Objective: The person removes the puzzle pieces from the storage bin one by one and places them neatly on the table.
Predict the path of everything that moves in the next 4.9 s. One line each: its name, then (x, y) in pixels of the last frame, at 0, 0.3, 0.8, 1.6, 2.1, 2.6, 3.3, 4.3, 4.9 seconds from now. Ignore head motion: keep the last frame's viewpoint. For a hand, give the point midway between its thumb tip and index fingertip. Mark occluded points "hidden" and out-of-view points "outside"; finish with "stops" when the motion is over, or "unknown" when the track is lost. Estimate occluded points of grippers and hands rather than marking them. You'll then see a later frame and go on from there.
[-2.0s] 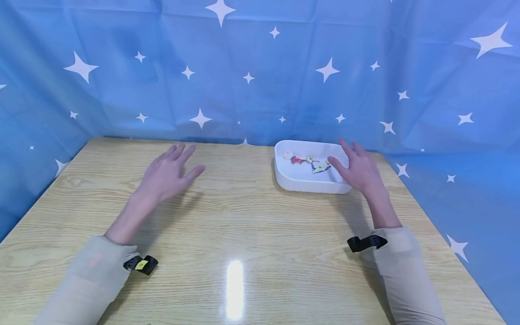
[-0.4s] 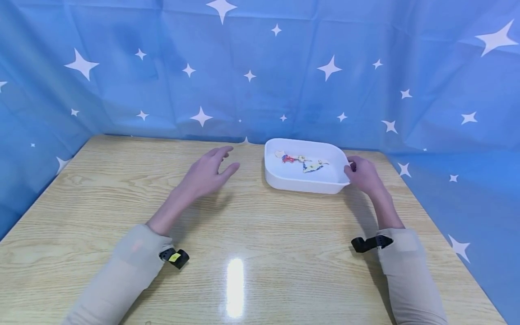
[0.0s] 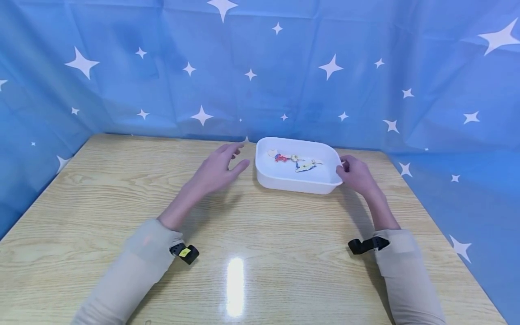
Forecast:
white plastic storage bin: (299, 166) (292, 167) (287, 168) stops
left hand: (253, 151) (262, 151) (272, 151) (276, 150) (277, 158) (276, 166) (278, 171) (283, 163) (283, 157)
right hand: (346, 164) (339, 164) (334, 164) stops

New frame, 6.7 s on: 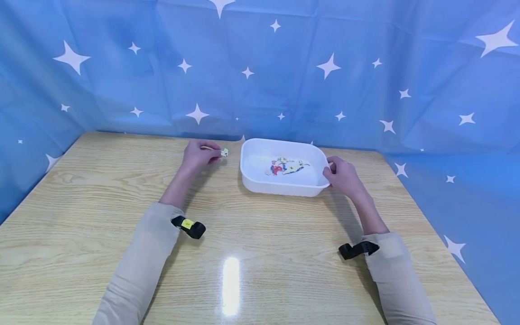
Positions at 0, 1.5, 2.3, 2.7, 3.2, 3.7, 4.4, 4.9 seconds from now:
left hand: (226, 151) (220, 149) (242, 141) (259, 149) (272, 155) (278, 157) (273, 167) (274, 172)

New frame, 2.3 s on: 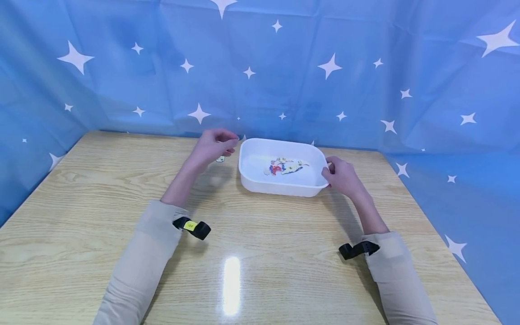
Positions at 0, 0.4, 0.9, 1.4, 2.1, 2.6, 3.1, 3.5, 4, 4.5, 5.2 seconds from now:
pale green puzzle piece: hidden hidden hidden hidden hidden hidden hidden (281, 161) (281, 158) (275, 149) (253, 145)
left hand: (243, 140) (261, 148) (273, 154) (279, 157) (274, 167) (275, 172) (282, 164) (284, 159) (286, 154) (279, 147) (256, 143)

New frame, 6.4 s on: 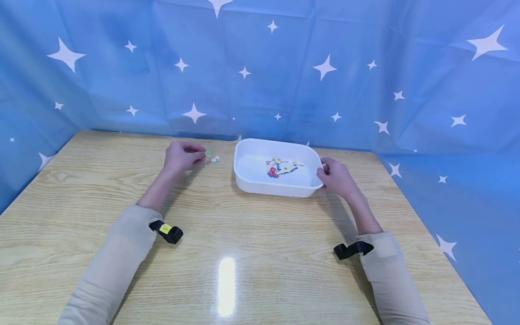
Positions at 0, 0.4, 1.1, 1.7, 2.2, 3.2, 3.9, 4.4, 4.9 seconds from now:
left hand: (210, 152) (203, 157) (201, 155) (212, 147) (233, 143) (277, 155) (283, 162) (281, 173) (280, 173)

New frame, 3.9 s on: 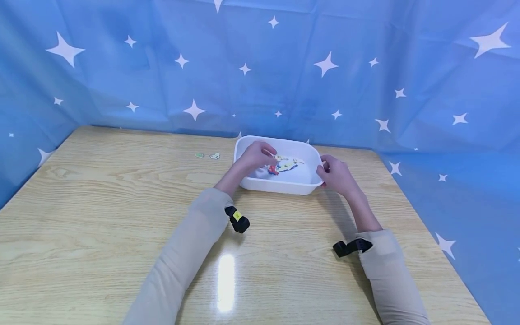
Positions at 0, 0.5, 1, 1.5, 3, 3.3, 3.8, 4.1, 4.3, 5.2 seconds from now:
red and blue puzzle piece: (273, 170) (274, 170) (274, 169) (280, 166) (251, 148) (237, 146) (215, 146) (204, 146) (197, 148) (185, 154)
left hand: (283, 159) (281, 170) (280, 171) (286, 161) (252, 144) (237, 143) (214, 143) (202, 143) (196, 145) (184, 151)

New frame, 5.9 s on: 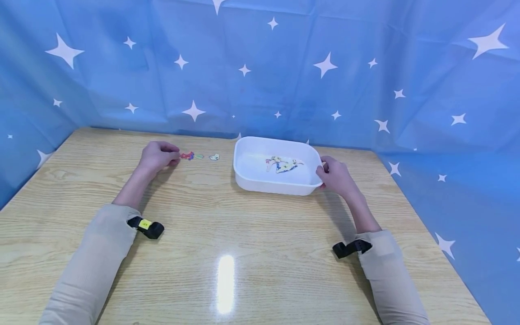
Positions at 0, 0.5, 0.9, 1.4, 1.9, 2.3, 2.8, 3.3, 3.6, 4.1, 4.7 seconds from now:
left hand: (185, 153) (197, 146) (209, 144) (228, 144) (253, 146) (269, 150) (277, 152) (282, 153) (286, 155) (286, 161) (282, 168)

